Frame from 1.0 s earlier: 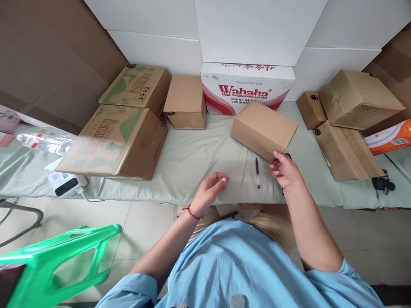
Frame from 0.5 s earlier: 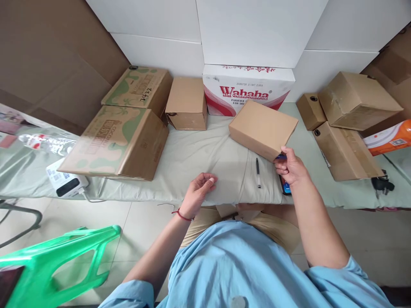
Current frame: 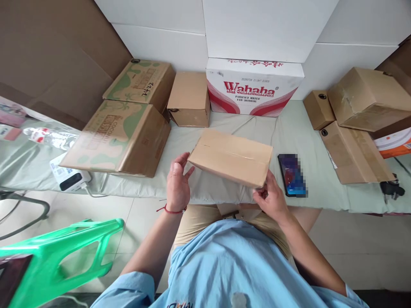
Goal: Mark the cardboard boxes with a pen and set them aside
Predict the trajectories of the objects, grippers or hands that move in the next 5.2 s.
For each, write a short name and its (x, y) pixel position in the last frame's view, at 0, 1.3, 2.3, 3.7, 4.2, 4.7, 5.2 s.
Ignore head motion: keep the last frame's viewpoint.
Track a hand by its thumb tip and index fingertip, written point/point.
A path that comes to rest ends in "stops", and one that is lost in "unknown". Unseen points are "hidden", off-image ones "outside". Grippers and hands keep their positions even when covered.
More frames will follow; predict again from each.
plain brown cardboard box: (231, 157) (237, 143) (245, 148) stops
black smartphone: (292, 175) (295, 173) (299, 173) (310, 186) stops
pen: (267, 176) (267, 176) (267, 176) (351, 181) (299, 156) (292, 154) (296, 158)
left hand: (178, 162)/(188, 156) (227, 173)/(202, 137) (241, 168)/(252, 150) (237, 159)/(255, 132) (237, 167)/(256, 132) stops
right hand: (251, 193)/(260, 169) (285, 184)/(305, 176) (274, 185)/(299, 164) (327, 162)/(327, 161) (274, 139)/(276, 139) (269, 138)/(268, 139) (272, 143)/(270, 146)

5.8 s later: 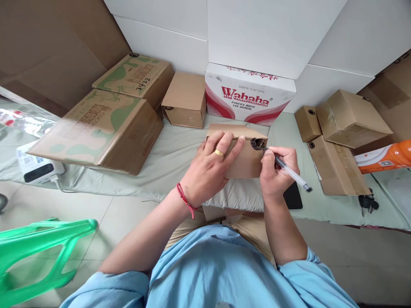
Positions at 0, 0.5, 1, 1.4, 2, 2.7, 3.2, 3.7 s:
plain brown cardboard box: (236, 151) (236, 151) (235, 150) (238, 150) (236, 146) (233, 144) (167, 164) (169, 134)
black smartphone: (293, 195) (293, 195) (289, 184) (289, 189) hidden hidden (319, 185) (314, 183)
pen: (288, 169) (266, 181) (269, 186) stops
left hand: (226, 167)/(246, 138) (224, 169)/(245, 141) (225, 168)/(248, 143) (227, 167)/(248, 144) (235, 166)/(255, 142) (232, 165)/(243, 140) (143, 179)/(156, 175) (146, 156)/(151, 161)
right hand: (270, 151)/(270, 153) (274, 179)/(270, 174) (277, 194)/(299, 190) (278, 194)/(296, 191) (259, 173)/(297, 164) (257, 172)/(296, 163) (291, 186)/(317, 186) (290, 188)/(314, 186)

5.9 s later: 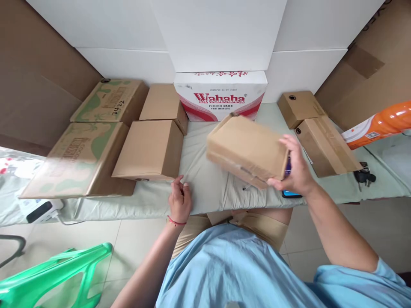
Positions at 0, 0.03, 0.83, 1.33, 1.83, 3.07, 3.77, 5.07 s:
taped brown cardboard box: (247, 151) (241, 154) (231, 159) (230, 161) (229, 159) (222, 172) (235, 181) (220, 172)
left hand: (187, 184)/(184, 176) (186, 184)/(182, 174) (211, 199)/(205, 171) (200, 179)/(196, 169) (192, 188)/(199, 175) (194, 198)/(188, 178) (190, 205)/(189, 181) (199, 201)/(179, 168)
right hand: (265, 181)/(279, 139) (259, 184)/(269, 141) (261, 167)/(259, 159) (262, 173)/(259, 164) (265, 175)/(261, 170) unknown

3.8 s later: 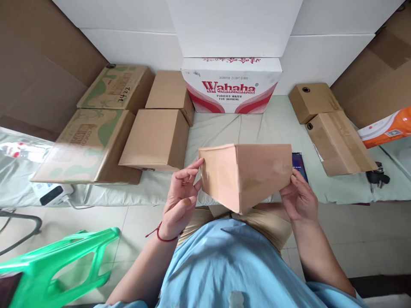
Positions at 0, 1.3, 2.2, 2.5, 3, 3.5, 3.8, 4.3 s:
taped brown cardboard box: (245, 175) (229, 165) (238, 157) (234, 156) (218, 158) (231, 177) (233, 154) (233, 154)
left hand: (197, 197)/(197, 173) (205, 193)/(186, 159) (207, 200)/(203, 189) (197, 188)/(183, 183) (204, 182)/(194, 172) unknown
right hand: (292, 175)/(289, 167) (277, 184)/(272, 165) (267, 181)/(271, 172) (266, 185)/(266, 184) (258, 188)/(253, 169) (279, 206)/(276, 171) (247, 231)/(246, 195) (275, 172)/(264, 158)

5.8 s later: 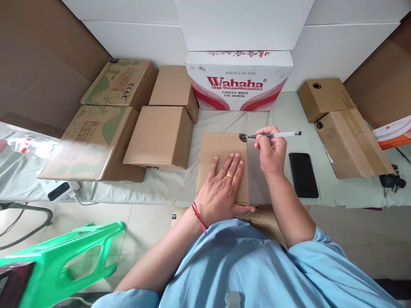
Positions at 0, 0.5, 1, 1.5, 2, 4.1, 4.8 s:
taped brown cardboard box: (223, 167) (223, 168) (222, 167) (221, 167) (221, 166) (162, 194) (153, 191)
pen: (275, 135) (264, 137) (265, 140) (265, 136) (267, 143) (196, 160) (261, 163)
right hand: (257, 136)/(257, 136) (248, 134)/(248, 137) (251, 139)/(250, 140) (252, 135)/(251, 135) (253, 140)/(251, 141) (171, 169)/(180, 161) (263, 167)/(255, 154)

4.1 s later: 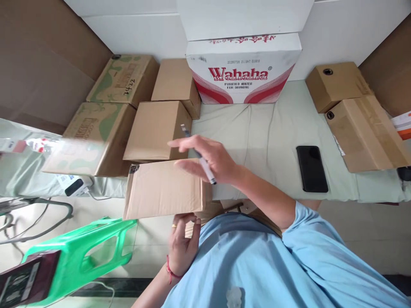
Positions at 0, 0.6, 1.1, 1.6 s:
taped brown cardboard box: (167, 188) (159, 186) stops
pen: (198, 154) (266, 156) (252, 156) (252, 156)
left hand: (198, 220)/(200, 220) (214, 218)/(219, 216) (214, 211)/(220, 209) (199, 216)/(200, 219)
right hand: (174, 164)/(183, 155) (269, 161)/(260, 148) (351, 124)/(386, 106) (347, 145)/(378, 122)

